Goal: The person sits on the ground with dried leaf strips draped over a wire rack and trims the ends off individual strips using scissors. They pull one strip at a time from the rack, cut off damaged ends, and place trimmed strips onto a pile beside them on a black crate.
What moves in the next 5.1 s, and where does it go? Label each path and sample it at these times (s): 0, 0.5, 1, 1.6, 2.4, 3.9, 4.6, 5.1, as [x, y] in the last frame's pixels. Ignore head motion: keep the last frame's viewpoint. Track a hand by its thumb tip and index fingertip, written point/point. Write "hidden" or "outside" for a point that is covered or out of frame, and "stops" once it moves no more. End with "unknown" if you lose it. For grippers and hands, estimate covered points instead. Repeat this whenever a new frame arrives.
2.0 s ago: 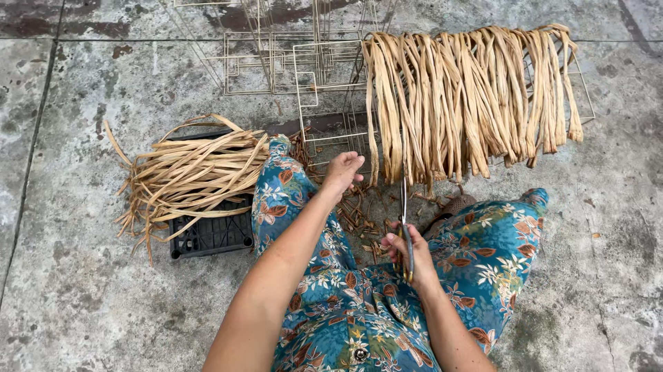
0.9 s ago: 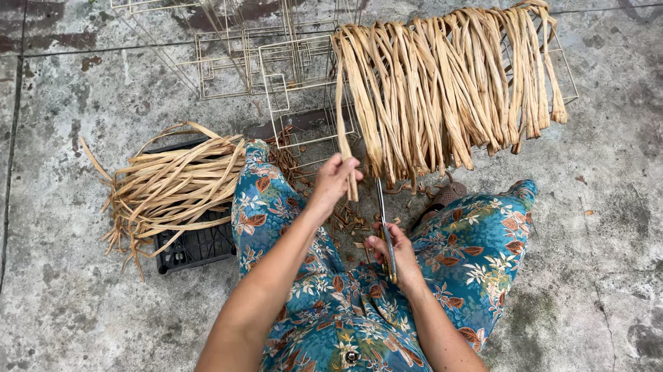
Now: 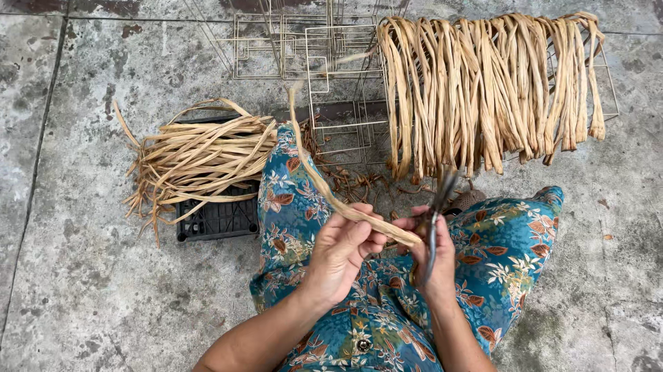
large metal scissors: [434, 219] [489, 232] [457, 234] [405, 234] [410, 251] [411, 245] [433, 222] [372, 304]
dried leaf strip: [329, 196] [330, 207] [387, 198] [378, 195] [383, 199] [308, 247] [312, 264] [289, 223]
left hand: [362, 226]/[367, 212] [385, 277]/[390, 264] [383, 235]/[396, 220] [383, 226]/[377, 222] [387, 230]/[380, 230] [295, 168]/[309, 152] [311, 193]/[329, 183] [237, 169]/[249, 160]
right hand: [409, 236]/[416, 214] [433, 250]/[456, 221] [413, 261]/[435, 217] [373, 264]/[412, 215] [382, 270]/[410, 232] [403, 276]/[393, 243] [425, 237]/[414, 220] [371, 329]/[359, 294]

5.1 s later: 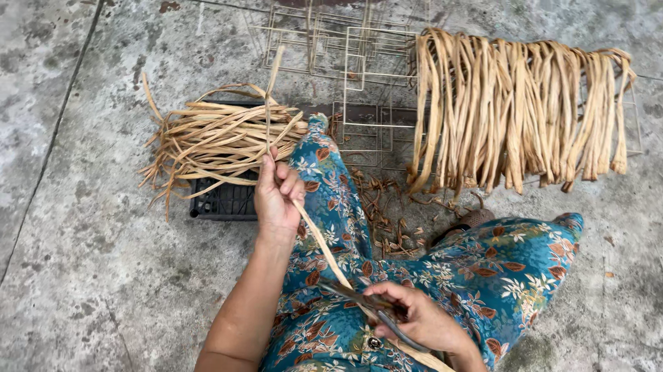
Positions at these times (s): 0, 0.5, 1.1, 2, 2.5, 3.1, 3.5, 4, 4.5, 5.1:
large metal scissors: [377, 308] [405, 244] [419, 230] [416, 226] [419, 221] [530, 246] [507, 239] [499, 236] [441, 252] [428, 255]
dried leaf strip: [306, 217] [325, 183] [235, 134] hidden hidden hidden hidden hidden hidden hidden
dried leaf strip: hidden hidden hidden [414, 93] [333, 63] [369, 212] [341, 215] [344, 219] [336, 217] [336, 218]
left hand: [262, 156]/[275, 149] [330, 186]/[336, 183] [201, 130]/[192, 136] [419, 146]/[412, 150] [351, 105]/[352, 104] [376, 221]/[387, 220] [420, 253]/[425, 232] [427, 247]/[427, 237] [418, 226]/[416, 222] [423, 233]/[415, 230]
right hand: [374, 333]/[365, 297] [397, 262]/[397, 236] [408, 247]/[409, 230] [405, 233]/[405, 225] [410, 230]/[409, 221] [476, 248]/[507, 222] [455, 247]/[482, 217] [444, 245]/[475, 216] [408, 267]/[438, 222] [397, 277]/[425, 234]

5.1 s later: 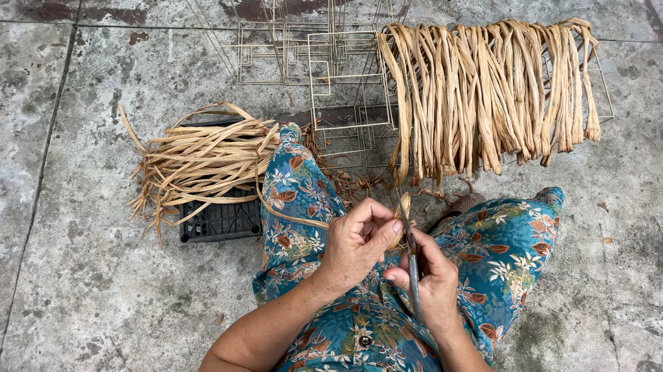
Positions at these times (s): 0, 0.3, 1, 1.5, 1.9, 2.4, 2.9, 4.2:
large metal scissors: [410, 248] [409, 245] [508, 232] [465, 282] [464, 250] [442, 247] [428, 250] [439, 220]
dried leaf strip: [313, 223] [313, 224] [356, 240] [317, 206] [332, 253] [333, 276] [324, 264] [149, 173]
left hand: [399, 226]/[392, 225] [397, 226]/[391, 225] [404, 262]/[418, 259] [287, 171]/[297, 161] [346, 212]/[357, 208] [366, 242]/[376, 238] [333, 216]/[344, 219] [60, 189]/[63, 181]
right hand: [382, 274]/[406, 228] [388, 272]/[402, 236] [467, 246]/[477, 224] [456, 301]/[452, 282] [449, 276]/[456, 245] [424, 267]/[427, 241] [415, 270]/[417, 251] [418, 232]/[420, 217]

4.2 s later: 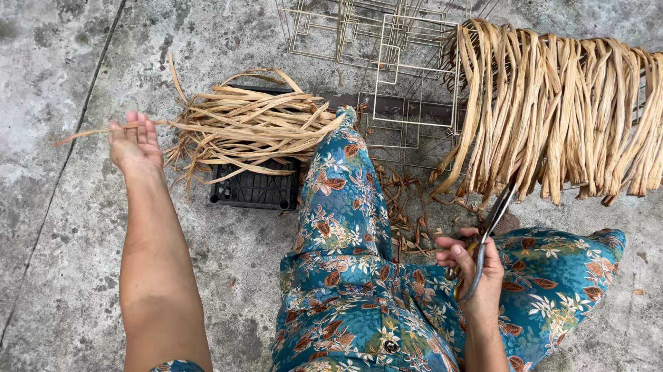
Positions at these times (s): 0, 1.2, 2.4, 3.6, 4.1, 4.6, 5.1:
large metal scissors: [482, 238] [456, 230] [567, 258] [625, 304] [590, 272] [563, 267] [563, 285]
dried leaf strip: hidden [458, 101] [403, 192] [423, 214] [459, 286] [463, 274] [493, 269]
left hand: [108, 126]/[111, 119] [444, 187]/[448, 169] [405, 214]/[408, 203] [501, 263]/[502, 245] [479, 258]/[485, 252] [470, 245]/[470, 239] [478, 261]/[485, 251]
right hand: [456, 245]/[461, 230] [439, 236]/[436, 227] [496, 252]/[534, 232] [525, 275]/[583, 261] [507, 262]/[551, 245] [489, 256]/[536, 238] [494, 262]/[542, 250]

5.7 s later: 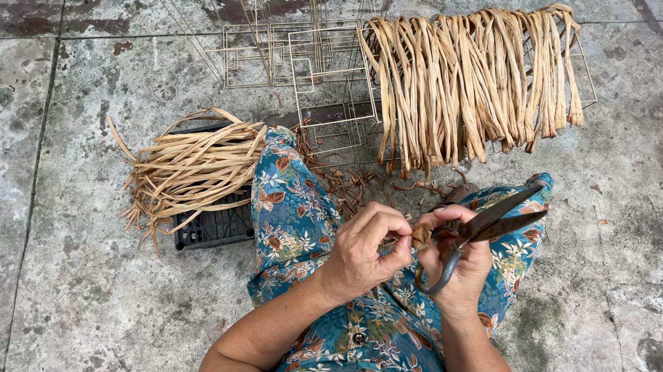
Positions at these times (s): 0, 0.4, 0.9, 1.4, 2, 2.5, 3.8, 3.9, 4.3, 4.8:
large metal scissors: [465, 234] [468, 217] [478, 221] [417, 237] [411, 238] [425, 233] [439, 235] [436, 228] [438, 211] [420, 230]
dried leaf strip: [420, 238] [414, 232] [402, 252] [386, 248] [383, 253] [412, 236] [315, 275] [311, 278] [305, 289] [300, 265]
left hand: [407, 236]/[402, 228] [414, 243]/[408, 220] [413, 238]/[404, 218] [388, 212]/[388, 212] [393, 217]/[389, 215] [407, 239]/[407, 230] [341, 228]/[357, 226] [341, 236]/[355, 238] [344, 250]/[357, 252] [286, 198]/[300, 197]
right hand: [420, 237]/[445, 212] [423, 233]/[441, 206] [419, 225]/[449, 201] [388, 260]/[408, 211] [391, 262]/[401, 233] [397, 245]/[412, 218] [438, 264]/[428, 231] [435, 258]/[423, 225] [434, 229]/[426, 211] [414, 242]/[408, 231]

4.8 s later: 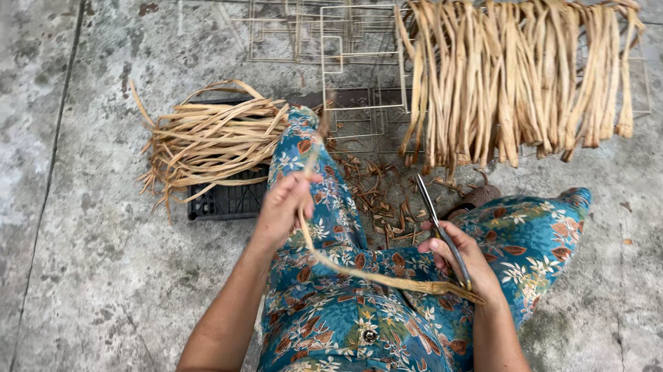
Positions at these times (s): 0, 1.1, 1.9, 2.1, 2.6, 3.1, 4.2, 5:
large metal scissors: [438, 229] [462, 206] [465, 176] [468, 173] [462, 175] [438, 213] [443, 199] [403, 206]
dried leaf strip: [313, 251] [197, 168] hidden hidden hidden hidden hidden hidden
dried leaf strip: hidden hidden [408, 90] [395, 86] [240, 61] [335, 138] [339, 143] [255, 247]
left hand: [305, 182]/[319, 182] [143, 138]/[141, 141] [405, 142]/[398, 143] [390, 138]/[394, 140] [278, 118]/[283, 106] [396, 171]/[406, 165] [354, 176]/[360, 168] [134, 180]/[151, 175]
right hand: [431, 240]/[425, 228] [462, 216]/[447, 206] [466, 180]/[449, 175] [465, 179]/[450, 172] [454, 181]/[444, 173] [413, 226]/[430, 188] [424, 214]/[428, 193] [388, 209]/[397, 200]

